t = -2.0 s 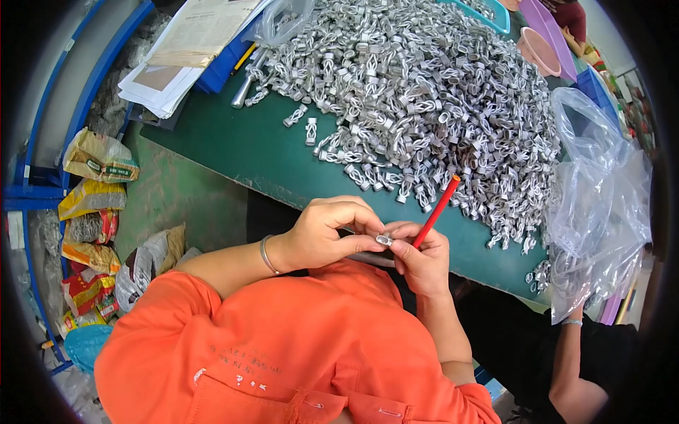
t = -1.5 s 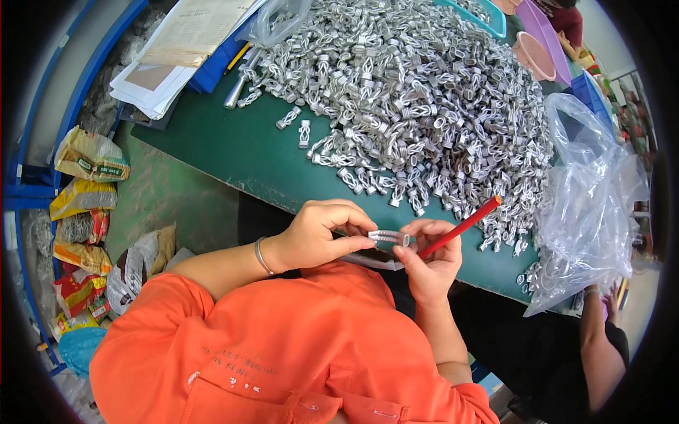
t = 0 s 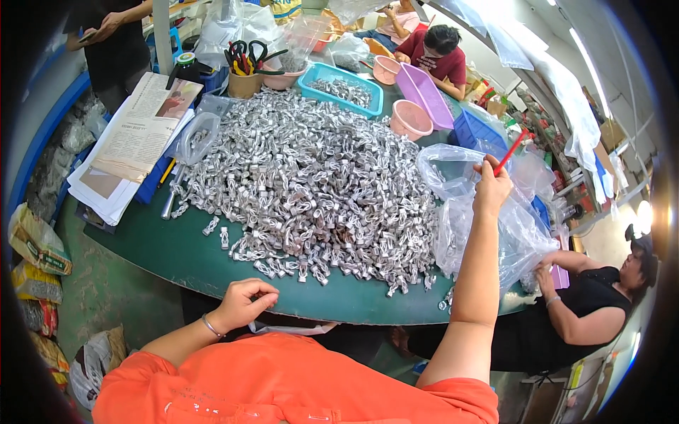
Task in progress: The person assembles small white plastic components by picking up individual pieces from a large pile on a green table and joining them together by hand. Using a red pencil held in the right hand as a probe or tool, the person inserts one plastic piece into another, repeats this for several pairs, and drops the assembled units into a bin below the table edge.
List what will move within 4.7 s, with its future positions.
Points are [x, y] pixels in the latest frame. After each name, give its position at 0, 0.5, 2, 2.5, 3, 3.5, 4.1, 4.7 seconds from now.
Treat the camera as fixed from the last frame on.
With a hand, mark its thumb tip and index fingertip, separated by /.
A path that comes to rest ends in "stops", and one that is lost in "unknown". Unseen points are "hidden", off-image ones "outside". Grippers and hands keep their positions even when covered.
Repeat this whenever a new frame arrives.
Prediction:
red pencil: [507, 157] [469, 226] [323, 293] [340, 296] [338, 308] [346, 312] [345, 317] [339, 301]
small silvery-white plastic piece: hidden hidden hidden [301, 274] [307, 288] [301, 307] [303, 311] [302, 293]
left hand: [275, 297]/[275, 294] [276, 297]/[277, 294] [288, 274]/[281, 241] [268, 283]/[268, 268] [283, 296]/[281, 276] [290, 311]/[291, 300] [293, 320]/[292, 306] [296, 321]/[295, 314]
right hand: [486, 160]/[486, 158] [474, 160]/[447, 164] [311, 283]/[305, 280] [325, 285]/[324, 280] [317, 293]/[325, 289] [320, 301]/[329, 296] [311, 320]/[332, 302] [307, 287]/[325, 276]

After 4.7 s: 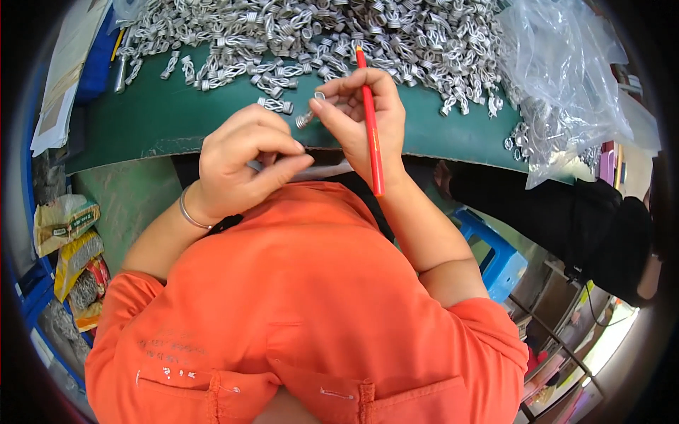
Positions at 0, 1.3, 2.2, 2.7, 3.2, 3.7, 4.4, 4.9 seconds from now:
red pencil: [370, 119] [452, 101] [340, 144] [355, 144] [358, 143] [368, 157] [392, 131] [381, 148]
small silvery-white plastic piece: [309, 112] [376, 68] hidden hidden hidden hidden hidden hidden
small silvery-white plastic piece: [275, 105] [275, 105] [275, 105] [301, 141] [297, 146] [303, 161] hidden hidden
small silvery-white plastic piece: hidden hidden hidden hidden hidden [325, 78] [317, 123] [305, 144]
left hand: [301, 159]/[294, 147] [327, 168]/[323, 161] [285, 193]/[309, 191] [282, 157]/[291, 148] [282, 163]/[277, 141] [286, 172]/[280, 154] [296, 144]/[295, 118] [294, 164]/[295, 142]
right hand: [315, 100]/[344, 81] [406, 60]/[432, 47] [312, 135]/[316, 128] [315, 142]/[334, 129] [320, 141]/[335, 129] [323, 175]/[346, 145] [347, 121]/[365, 113] [335, 152]/[361, 135]

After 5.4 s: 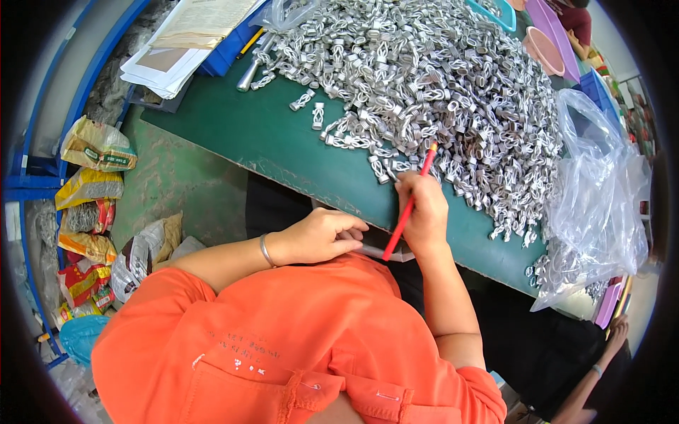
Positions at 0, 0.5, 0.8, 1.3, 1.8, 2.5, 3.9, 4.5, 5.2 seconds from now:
red pencil: [411, 201] [429, 236] [434, 236] [435, 219] [427, 236] [413, 211] [435, 211] [441, 239] [442, 227]
small silvery-white plastic piece: [394, 175] [392, 217] [365, 239] hidden hidden hidden hidden hidden hidden
small silvery-white plastic piece: hidden [402, 168] [402, 168] [390, 197] [384, 225] hidden hidden hidden hidden
small silvery-white plastic piece: hidden [383, 152] [383, 152] [383, 152] [383, 152] [383, 152] [381, 192] [396, 218] hidden
left hand: [355, 245]/[365, 222] [379, 225]/[388, 210] [355, 247]/[359, 234] [360, 235]/[369, 216] [375, 236]/[382, 216] [350, 240]/[356, 225] [369, 201]/[372, 176] [379, 222]/[385, 210] [364, 233]/[373, 212]
right hand: [402, 190]/[406, 185] [396, 224]/[419, 217] [405, 223]/[417, 224] [403, 204]/[420, 198] [391, 228]/[417, 219] [395, 185]/[405, 187] [402, 197]/[420, 189] [404, 226]/[429, 220] [422, 207]/[440, 212]

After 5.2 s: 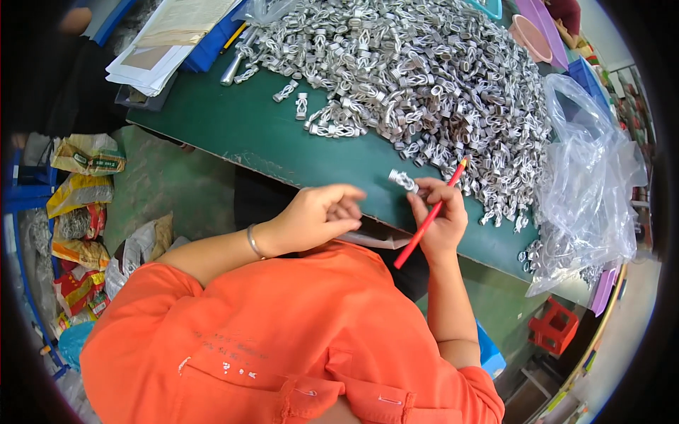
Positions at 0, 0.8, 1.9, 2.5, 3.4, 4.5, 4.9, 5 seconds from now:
red pencil: [432, 214] [423, 224] [414, 208] [420, 216] [417, 222] [395, 193] [412, 215] [414, 220]
small silvery-white plastic piece: [403, 181] [348, 229] hidden hidden hidden hidden hidden hidden
small silvery-white plastic piece: hidden hidden [378, 192] [378, 200] [379, 206] [350, 223] hidden hidden
small silvery-white plastic piece: hidden hidden [361, 160] [361, 160] [361, 160] [361, 160] [371, 194] [372, 201]
left hand: [353, 222]/[361, 201] [344, 233]/[348, 221] [363, 198]/[367, 179] [361, 202]/[365, 188] [366, 211]/[370, 196] [341, 233]/[344, 220] [352, 207]/[358, 184] [357, 207]/[364, 187]
right hand: [410, 195]/[429, 199] [395, 209]/[410, 207] [382, 199]/[405, 199] [395, 202]/[411, 195] [393, 208]/[409, 204] [384, 182]/[392, 179] [392, 192]/[405, 193] [392, 199]/[406, 198]

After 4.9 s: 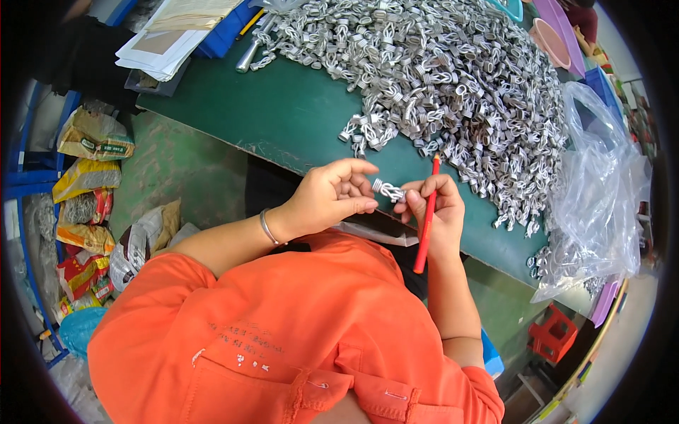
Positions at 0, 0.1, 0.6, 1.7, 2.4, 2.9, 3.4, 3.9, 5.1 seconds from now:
red pencil: [429, 214] [431, 220] [436, 229] [429, 210] [429, 228] [417, 192] [443, 221] stops
small silvery-white plastic piece: [389, 191] [391, 198] [400, 204] hidden hidden hidden hidden hidden hidden
small silvery-white plastic piece: hidden hidden hidden [394, 191] [398, 204] [364, 221] [368, 221] hidden hidden
small silvery-white plastic piece: hidden hidden hidden [389, 165] [389, 165] [389, 165] [406, 192] [399, 202] hidden
small silvery-white plastic piece: hidden hidden hidden [397, 148] [397, 148] [397, 148] [397, 148] [397, 148] [398, 197]
left hand: [369, 202]/[376, 179] [374, 203]/[382, 183] [376, 212]/[383, 198] [373, 206]/[378, 185] [378, 210]/[383, 194] [356, 225]/[355, 215] [360, 224]/[359, 212] [371, 222]/[372, 205] [382, 204]/[391, 186]
right hand: [409, 190]/[423, 191] [410, 197]/[423, 197] [405, 218]/[435, 211] [416, 186]/[429, 188] [404, 215]/[431, 217] [404, 181]/[418, 183] [426, 194]/[442, 198] [418, 205]/[436, 208] [414, 200]/[433, 198]

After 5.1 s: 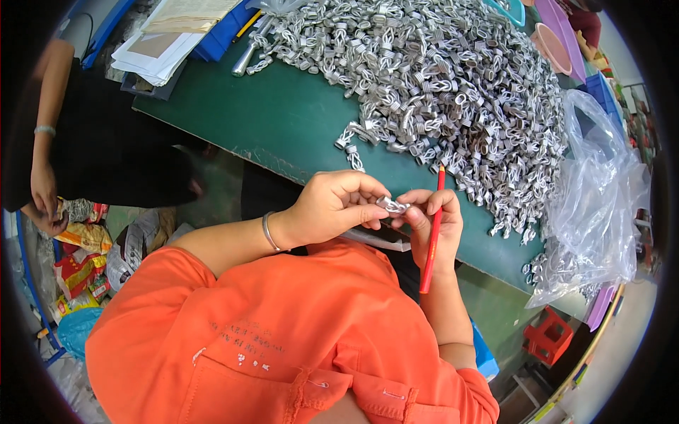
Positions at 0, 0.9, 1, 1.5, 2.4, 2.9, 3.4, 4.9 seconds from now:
red pencil: [434, 230] [409, 198] [436, 212] [446, 211] [446, 203] [436, 177] [440, 232] [450, 243]
small silvery-white plastic piece: [354, 159] [375, 173] [387, 187] [394, 186] [377, 166] hidden hidden hidden
small silvery-white plastic piece: hidden hidden hidden hidden [412, 175] [353, 199] [366, 196] hidden
left hand: [376, 213]/[385, 195] [351, 245]/[356, 230] [364, 229]/[371, 206] [382, 186]/[389, 174] [398, 187]/[403, 163] [371, 179]/[371, 179] [390, 212]/[393, 196] [386, 212]/[396, 194]
right hand: [409, 208]/[428, 206] [389, 179]/[405, 184] [407, 186]/[426, 192] [412, 196]/[441, 196] [419, 184]/[444, 186] [426, 168]/[437, 163] [418, 206]/[439, 205] [426, 215]/[442, 215]

